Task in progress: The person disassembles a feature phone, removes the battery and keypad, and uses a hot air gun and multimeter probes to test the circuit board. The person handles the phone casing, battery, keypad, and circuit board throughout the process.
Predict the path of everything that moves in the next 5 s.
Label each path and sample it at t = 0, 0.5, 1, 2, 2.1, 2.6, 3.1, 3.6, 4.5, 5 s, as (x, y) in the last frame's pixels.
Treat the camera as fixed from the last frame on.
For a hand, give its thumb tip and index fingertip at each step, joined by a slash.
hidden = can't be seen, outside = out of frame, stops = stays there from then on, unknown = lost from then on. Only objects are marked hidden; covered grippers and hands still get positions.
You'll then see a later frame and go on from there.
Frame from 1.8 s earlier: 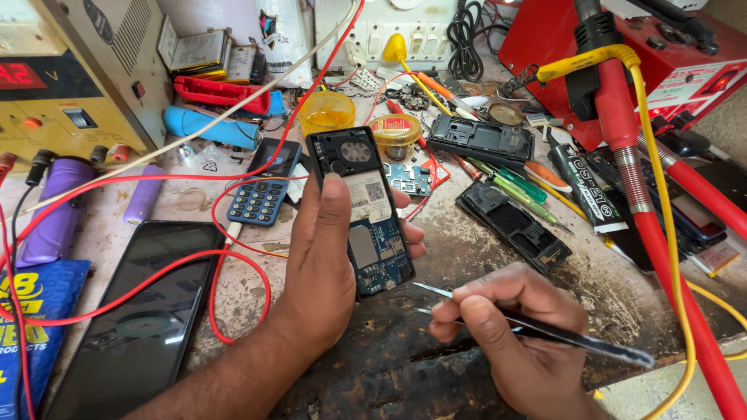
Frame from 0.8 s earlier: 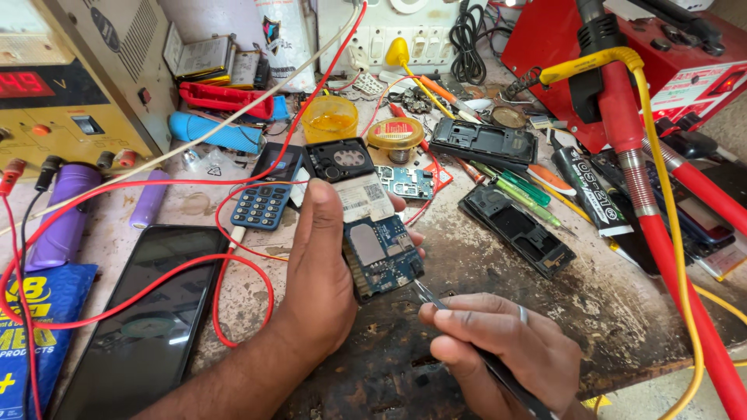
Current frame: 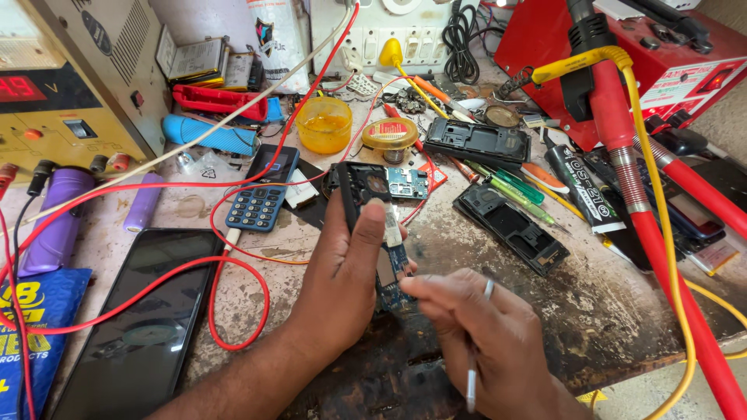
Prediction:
black phone front casing with keypad: (353, 228) (375, 239) (341, 206) (351, 203) (362, 206) (388, 221) (417, 213) (502, 210) (522, 213) (524, 205)
blue phone circuit board with screen: (385, 236) (416, 244) (420, 221) (392, 298) stops
black metal tweezers: (474, 362) (517, 313) (540, 278) (459, 294) (460, 289) (499, 295) (520, 266) (511, 274) (499, 284) (475, 248)
left hand: (374, 203)/(387, 190) (385, 212)/(400, 200) (385, 218)/(348, 156) (307, 174)/(356, 148) (329, 182)/(350, 149) (415, 224)/(375, 182) (393, 207)/(393, 200) (341, 179)/(349, 164) (277, 148)/(292, 133) (304, 154)/(318, 146)
right hand: (421, 300)/(415, 283) (459, 286)/(458, 278) (512, 248)/(473, 254) (428, 291)/(420, 277) (427, 290)/(421, 276) (430, 296)/(433, 270) (445, 275)/(459, 236) (493, 251)/(525, 193) (469, 288)/(500, 231) (426, 296)/(455, 252)

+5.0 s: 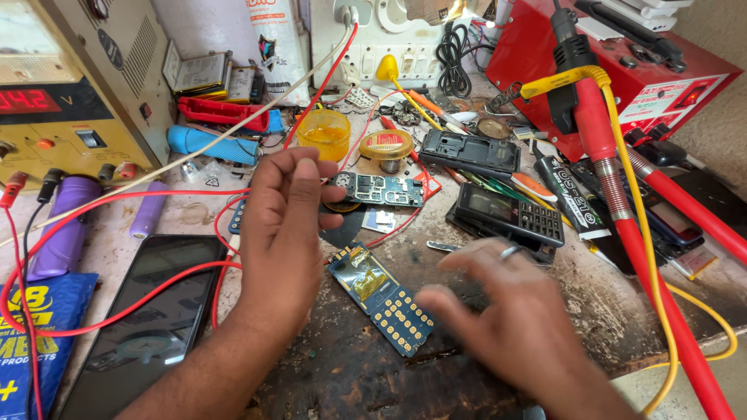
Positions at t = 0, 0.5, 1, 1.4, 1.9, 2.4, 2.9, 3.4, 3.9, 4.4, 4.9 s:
blue phone circuit board with screen: (381, 300) (448, 229) (420, 223) (363, 210) (353, 212) (375, 207) (344, 199) (349, 193) (357, 202) stops
red phone battery: (428, 186) (428, 186) (428, 186) (428, 186) (420, 181) (433, 185) (465, 130) (383, 162) (369, 190) (374, 201) (378, 199)
left hand: (306, 166)/(318, 158) (387, 213)/(351, 170) (399, 239)/(403, 213) (376, 225)/(373, 201) (348, 199)/(368, 180) (363, 214)/(390, 180) (368, 230)/(345, 179) (355, 211)/(351, 198) (356, 199)/(352, 175) (357, 205)/(357, 176) (359, 206)/(361, 170)
right hand: (420, 300)/(448, 258) (483, 258)/(451, 243) (453, 273)/(429, 266) (458, 218)/(464, 211) (424, 201)/(410, 167) (430, 207)/(428, 166) (475, 137)/(477, 127) (412, 189)/(417, 173) (381, 207)/(395, 190) (388, 217)/(380, 178) (395, 213)/(387, 177)

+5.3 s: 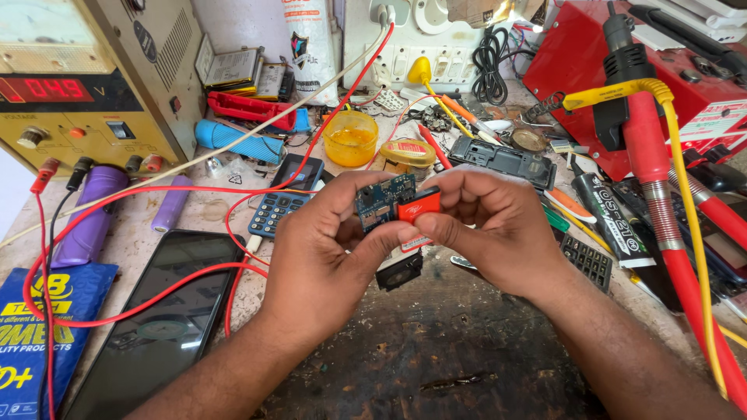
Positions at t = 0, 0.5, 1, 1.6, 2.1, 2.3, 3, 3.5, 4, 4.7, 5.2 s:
blue phone circuit board with screen: (391, 226) (393, 229) (391, 220) (389, 229) (391, 218) (408, 179) (389, 199) (380, 201) (382, 193) (376, 199) (375, 201)
red phone battery: (418, 218) (420, 219) (419, 214) (425, 218) (430, 231) (442, 190) (424, 207) (420, 209) (423, 202) (418, 206) (412, 210)
left hand: (409, 229)/(396, 185) (409, 233)/(401, 169) (422, 245)/(404, 170) (366, 236)/(397, 160) (399, 242)/(439, 191) (351, 190)/(324, 98) (405, 226)/(398, 183) (404, 225)/(396, 181) (401, 231)/(396, 182) (396, 226)/(396, 187) (394, 221)/(393, 189)
right hand: (424, 225)/(423, 200) (428, 225)/(428, 196) (427, 227)/(426, 202) (465, 182)/(415, 175) (425, 244)/(399, 186) (431, 220)/(417, 158) (410, 244)/(401, 175) (410, 250)/(400, 171) (414, 243)/(405, 165) (412, 248)/(397, 176) (515, 258)/(521, 237)

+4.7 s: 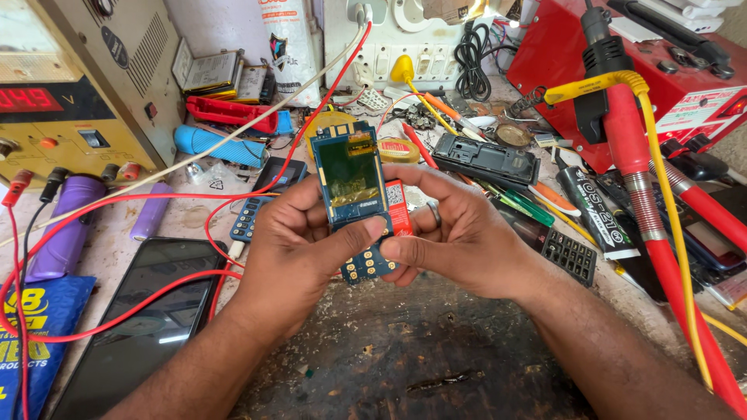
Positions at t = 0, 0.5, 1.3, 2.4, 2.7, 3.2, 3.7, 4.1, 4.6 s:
blue phone circuit board with screen: (354, 203) (353, 204) (372, 215) (367, 219) (366, 219) (355, 214) stops
black metal tweezers: hidden (497, 277) (447, 184) (465, 201) (460, 200) (545, 194) (491, 239) (487, 229) (488, 230)
red phone battery: (396, 208) (391, 212) (412, 228) (406, 232) (406, 232) (394, 225) (385, 217) stops
left hand: (375, 229)/(373, 189) (373, 224)/(371, 191) (388, 242)/(390, 196) (378, 232)/(385, 196) (379, 233)/(384, 196) (369, 225)/(373, 197) (358, 215)/(363, 186) (365, 220)/(370, 191) (365, 220)/(370, 196)
right hand: (391, 251)/(375, 178) (498, 255)/(503, 234) (433, 213)/(417, 200) (419, 235)/(416, 214) (417, 236)/(416, 216) (529, 196)/(492, 210) (445, 250)/(452, 217) (455, 232)/(467, 221) (452, 238)/(469, 218)

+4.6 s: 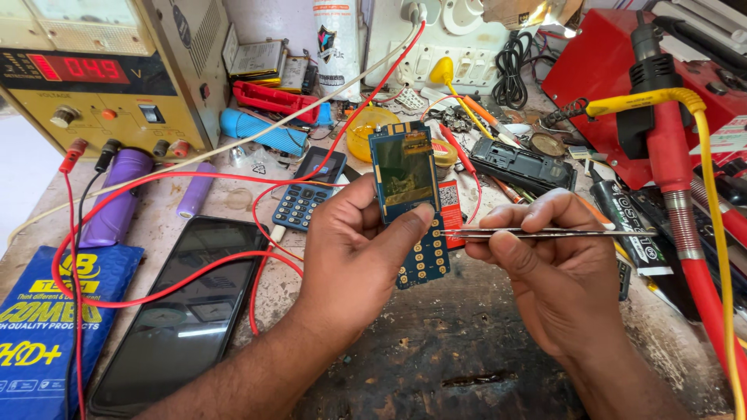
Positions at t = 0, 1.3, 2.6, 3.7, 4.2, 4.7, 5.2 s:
black metal tweezers: (549, 233) (543, 231) (546, 228) (592, 196) (501, 234) (503, 257) (520, 306)
right hand: (507, 239)/(527, 220) (503, 235)/(529, 220) (507, 230)/(532, 218) (535, 197)/(568, 163) (492, 249)/(508, 204) (483, 261)/(492, 230) (463, 237)/(453, 166)

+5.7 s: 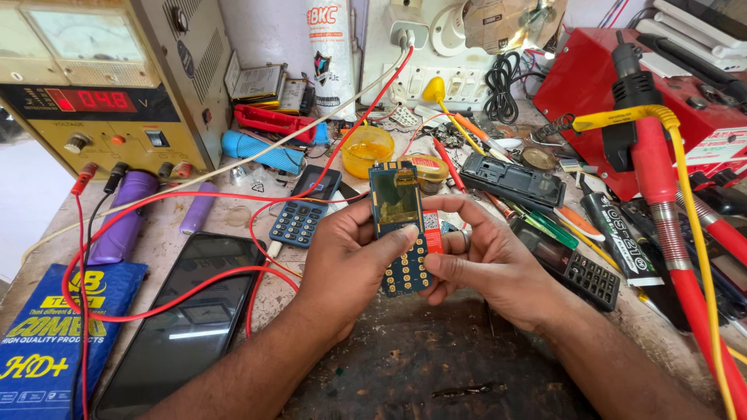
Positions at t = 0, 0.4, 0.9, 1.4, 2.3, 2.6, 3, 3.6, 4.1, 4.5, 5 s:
blue phone circuit board with screen: (399, 228) (400, 230) (401, 231) (403, 231) (407, 229) (411, 227) (401, 224) (442, 245) (448, 246) (435, 242) (438, 238)
red phone battery: (432, 233) (432, 235) (433, 236) (436, 236) (438, 237) (445, 235) (458, 280) (465, 284) stops
left hand: (409, 234)/(415, 206) (411, 234)/(417, 208) (413, 235)/(418, 210) (414, 237)/(419, 216) (416, 239)/(419, 215) (423, 242)/(427, 214) (411, 233)/(417, 202) (426, 274)/(432, 245) (430, 278)/(439, 249) (437, 263)/(452, 224) (430, 273)/(451, 221)
right hand: (434, 263)/(422, 211) (431, 262)/(422, 208) (430, 263)/(420, 212) (433, 263)/(424, 213) (436, 265)/(430, 216) (443, 250)/(433, 211) (452, 260)/(455, 251) (475, 221)/(465, 206) (487, 218)/(471, 217) (464, 232)/(469, 186) (438, 253)/(451, 225)

